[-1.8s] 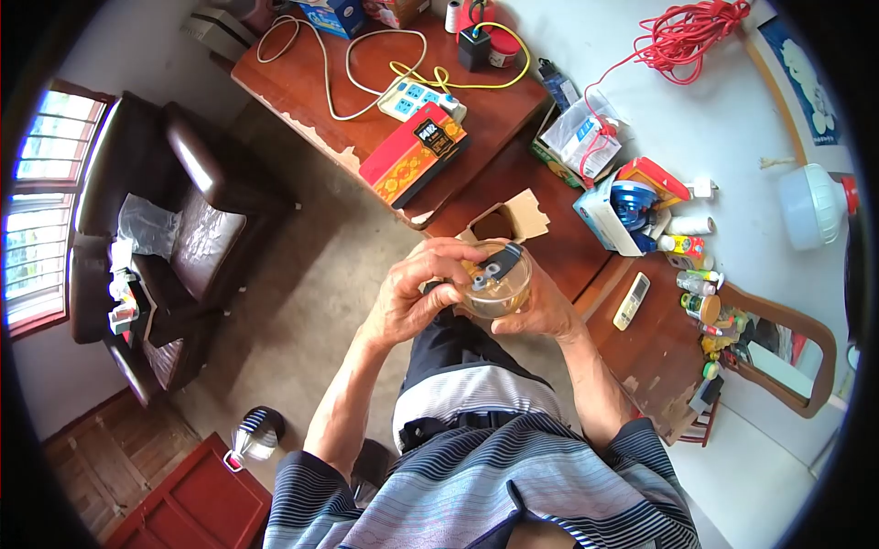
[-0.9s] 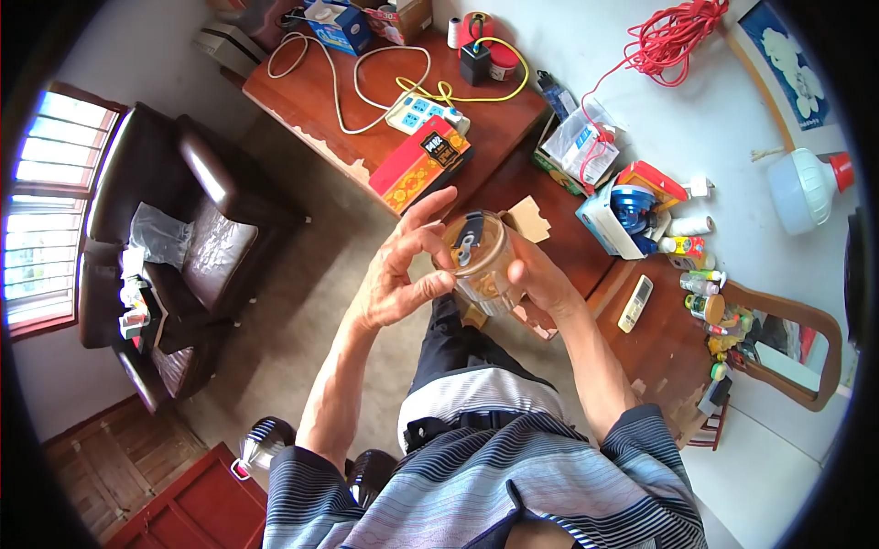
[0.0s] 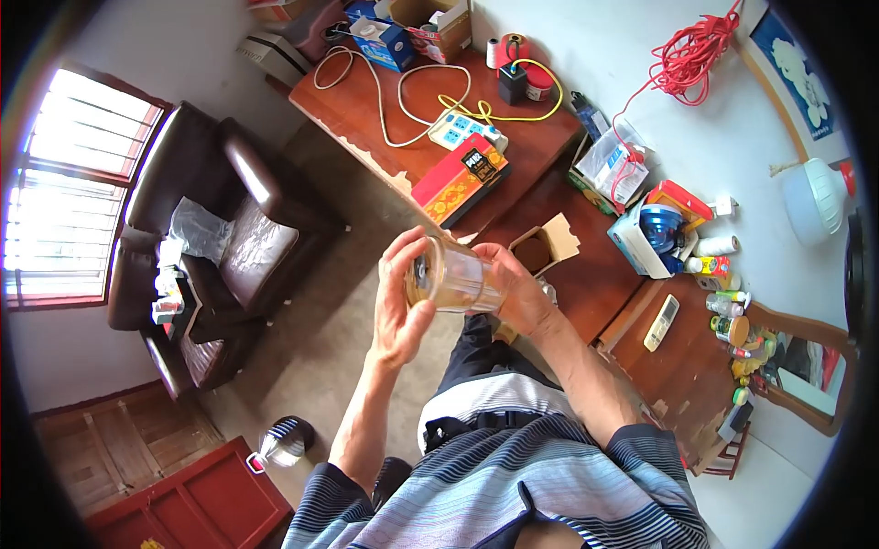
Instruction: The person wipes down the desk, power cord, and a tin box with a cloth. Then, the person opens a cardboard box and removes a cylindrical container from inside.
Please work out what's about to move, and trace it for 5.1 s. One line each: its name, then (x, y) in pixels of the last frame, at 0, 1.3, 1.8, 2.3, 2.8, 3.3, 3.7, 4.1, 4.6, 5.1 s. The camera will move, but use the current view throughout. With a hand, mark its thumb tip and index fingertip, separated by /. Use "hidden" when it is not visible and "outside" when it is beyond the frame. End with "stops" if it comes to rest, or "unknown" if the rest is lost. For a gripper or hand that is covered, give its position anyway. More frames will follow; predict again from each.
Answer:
clear amber cylindrical cup: (463, 279) (479, 303) (474, 301) (483, 301) (487, 304) (494, 306) (496, 306) (498, 313) stops
round clear lid with dark flip tab: (424, 272) (467, 309) (450, 310) (436, 301) (472, 305) (487, 308) (489, 308) (487, 315) stops
left hand: (437, 307)/(419, 238) (498, 361)/(433, 269) (483, 353)/(424, 272) (428, 335)/(432, 265) (499, 351)/(442, 263) (494, 318)/(462, 270) (493, 313)/(466, 277) (490, 319)/(465, 288) (498, 330)/(462, 280) (493, 326)/(468, 290)
right hand: (497, 263)/(473, 250) (516, 274)/(491, 262) (505, 274)/(490, 264) (510, 272)/(494, 264) (515, 273)/(493, 266) (521, 273)/(496, 269) (523, 273)/(500, 271) stops

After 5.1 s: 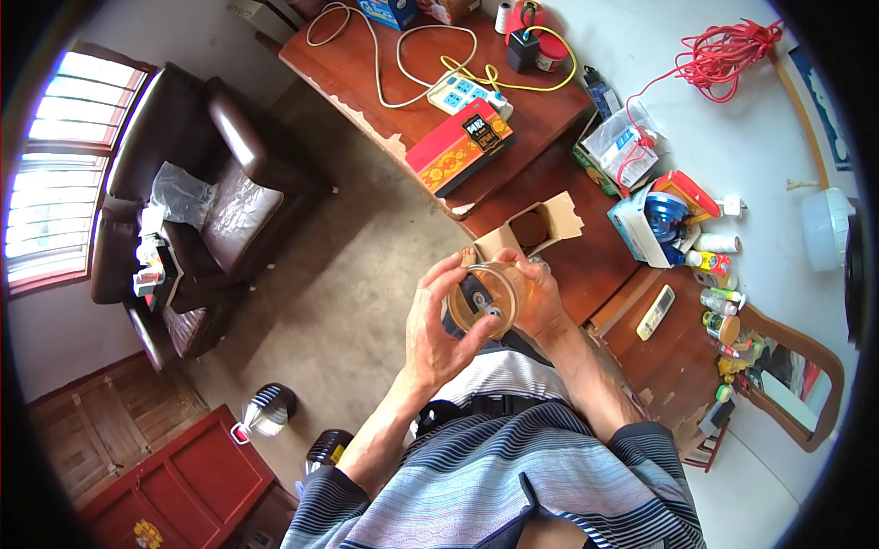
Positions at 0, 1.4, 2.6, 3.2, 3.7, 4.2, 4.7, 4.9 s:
clear amber cylindrical cup: (494, 296) (485, 296) (484, 296) (482, 300) (479, 303) (479, 305) (460, 287) (450, 290)
round clear lid with dark flip tab: (481, 302) (472, 299) (470, 299) (468, 303) (464, 308) (457, 317) (424, 289) (413, 288)
left hand: (494, 314)/(469, 273) (478, 315)/(461, 305) (472, 314)/(468, 307) (464, 310)/(460, 297) (461, 314)/(448, 300) (461, 319)/(447, 282) (448, 306)/(416, 255) (428, 295)/(412, 254)
right hand: (524, 262)/(499, 257) (515, 263)/(494, 258) (513, 264)/(494, 258) (511, 269)/(491, 260) (509, 269)/(487, 261) (498, 272)/(486, 268) (492, 254)/(470, 258) (481, 266)/(463, 258)

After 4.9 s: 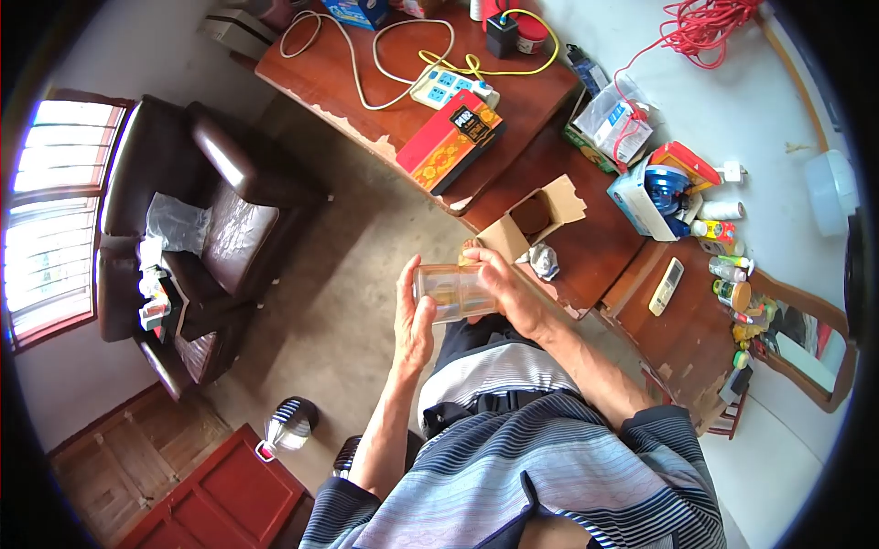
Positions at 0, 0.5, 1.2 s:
clear amber cylindrical cup: (457, 291) (476, 295) (454, 285)
round clear lid with dark flip tab: (419, 294) (442, 302) (420, 295)
left hand: (436, 299)/(414, 258) (478, 321)/(437, 267) (453, 303)/(411, 270)
right hand: (487, 264)/(466, 257) (499, 262)/(482, 269) (560, 234)/(564, 236)

